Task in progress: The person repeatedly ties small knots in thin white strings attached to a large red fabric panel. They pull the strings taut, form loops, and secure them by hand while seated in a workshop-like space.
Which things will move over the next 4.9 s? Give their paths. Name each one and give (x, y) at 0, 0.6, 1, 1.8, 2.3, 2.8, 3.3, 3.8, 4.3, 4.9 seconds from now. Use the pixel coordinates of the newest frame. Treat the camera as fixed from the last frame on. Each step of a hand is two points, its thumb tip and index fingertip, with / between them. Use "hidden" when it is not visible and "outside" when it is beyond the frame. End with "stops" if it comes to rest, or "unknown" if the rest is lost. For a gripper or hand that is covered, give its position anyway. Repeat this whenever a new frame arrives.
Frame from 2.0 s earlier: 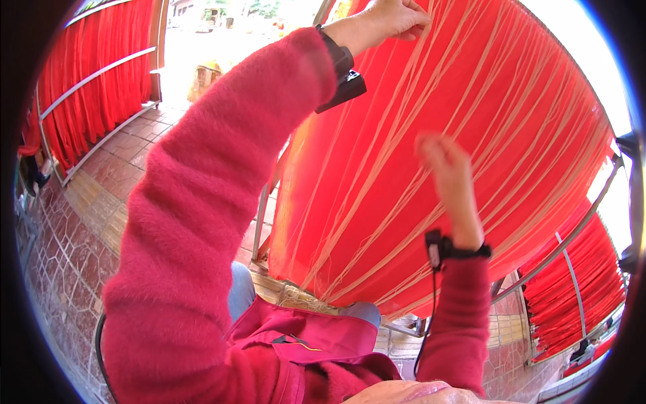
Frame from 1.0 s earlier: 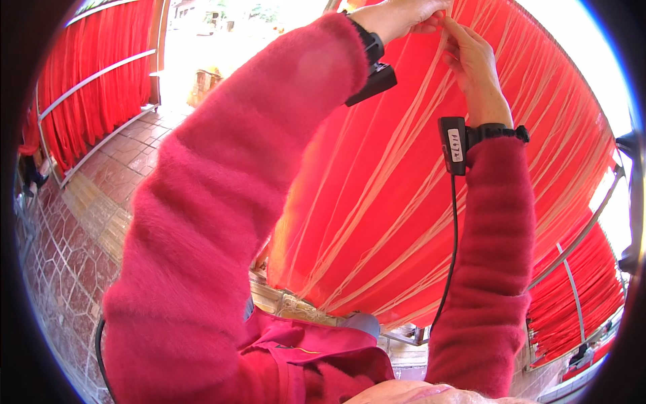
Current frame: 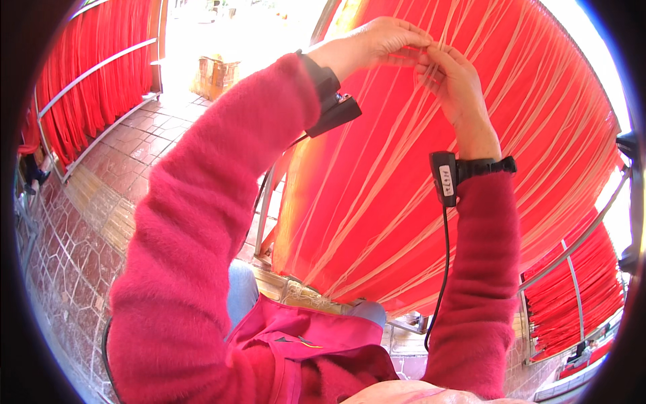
bunch of thin white strings: (409, 133) (411, 126) (411, 127) (412, 126) (415, 128) (413, 132) (411, 134) (424, 127) (417, 137) (393, 155)
thin white string: hidden hidden (420, 57) (420, 53) (420, 50) (422, 52) (422, 65) (395, 51) (399, 62) (397, 103)
left hand: (431, 37)/(429, 39) (431, 50)/(429, 50) (421, 47)/(418, 48) (423, 50)/(419, 49) (421, 48)/(418, 44) (421, 52)/(419, 48) (421, 65)/(418, 58) (384, 47)/(391, 44) (390, 40)/(401, 37) (389, 100)/(395, 93)
right hand: (434, 46)/(428, 47) (431, 57)/(428, 59) (437, 58)/(432, 60) (425, 64)/(427, 61) (433, 66)/(433, 60) (422, 67)/(423, 60) (425, 75)/(426, 64) (468, 87)/(468, 77) (460, 78)/(458, 71) (426, 95)/(420, 82)

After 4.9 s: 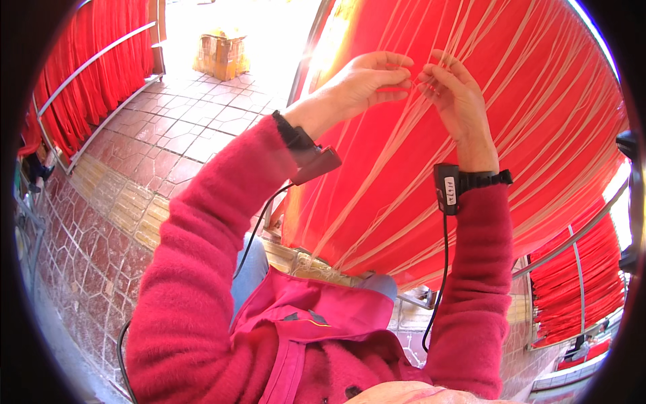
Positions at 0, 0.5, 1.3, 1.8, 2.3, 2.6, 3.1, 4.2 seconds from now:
bunch of thin white strings: (409, 123) (403, 132) (391, 158) (369, 186) stops
thin white string: (411, 73) (403, 78) (324, 137) (336, 180) (338, 208) (342, 212) (335, 214) (327, 202)
left hand: (404, 70)/(409, 63) (394, 72)/(399, 66) (313, 103)/(323, 94) (328, 182)/(337, 180) (334, 212)/(339, 212) (338, 215)/(340, 214) (306, 193)/(311, 192) (316, 195)/(317, 190)
right hand: (440, 66)/(435, 53) (433, 78)/(422, 64) (466, 117)/(463, 105) (403, 173)/(401, 162) (344, 209)/(341, 207) (348, 213)/(347, 212) (374, 212)/(370, 211) (339, 215)/(338, 211)

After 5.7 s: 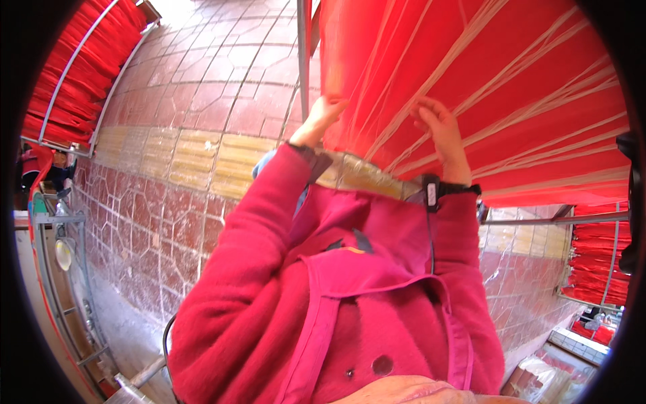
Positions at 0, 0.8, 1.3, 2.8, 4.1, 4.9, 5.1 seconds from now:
bunch of thin white strings: (421, 93) (469, 29) (481, 63) (483, 111) outside stops
thin white string: (348, 109) (462, 6) (438, 31) (322, 81) (456, 33) (442, 19) (435, 15)
left hand: (348, 100)/(342, 96) (467, 13)/(467, 18) (432, 16)/(440, 18) (340, 37)/(360, 52) (398, 113)/(403, 91) (431, 19)/(427, 14) (425, 9)/(422, 10)
right hand: (424, 107)/(418, 97) (483, 29)/(483, 22) (506, 49)/(492, 44) (479, 92)/(472, 89) (457, 34)/(445, 33) (437, 30)/(430, 27) (451, 29)/(438, 26)

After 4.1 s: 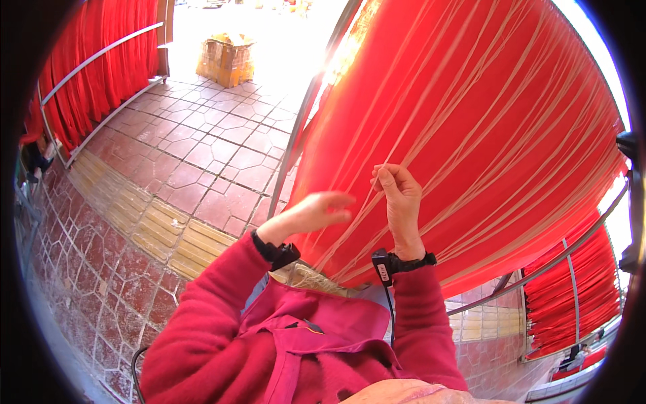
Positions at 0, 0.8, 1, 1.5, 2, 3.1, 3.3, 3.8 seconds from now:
thin white string: (384, 168) (378, 160) (375, 158) (351, 200) (341, 234) (477, 25) (490, 27) (484, 26)
left hand: (349, 215)/(353, 203) (372, 160)/(371, 157) (370, 155)/(369, 154) (291, 123)/(293, 117) (261, 102)/(262, 97) (476, 21)/(481, 24) (489, 25)/(491, 31) (485, 22)/(484, 28)
right hand: (384, 168)/(378, 167) (375, 166)/(372, 164) (381, 166)/(376, 164) (443, 193)/(437, 189) (505, 224)/(498, 223) (432, 159)/(420, 149) (496, 58)/(482, 53) (492, 31)/(475, 31)

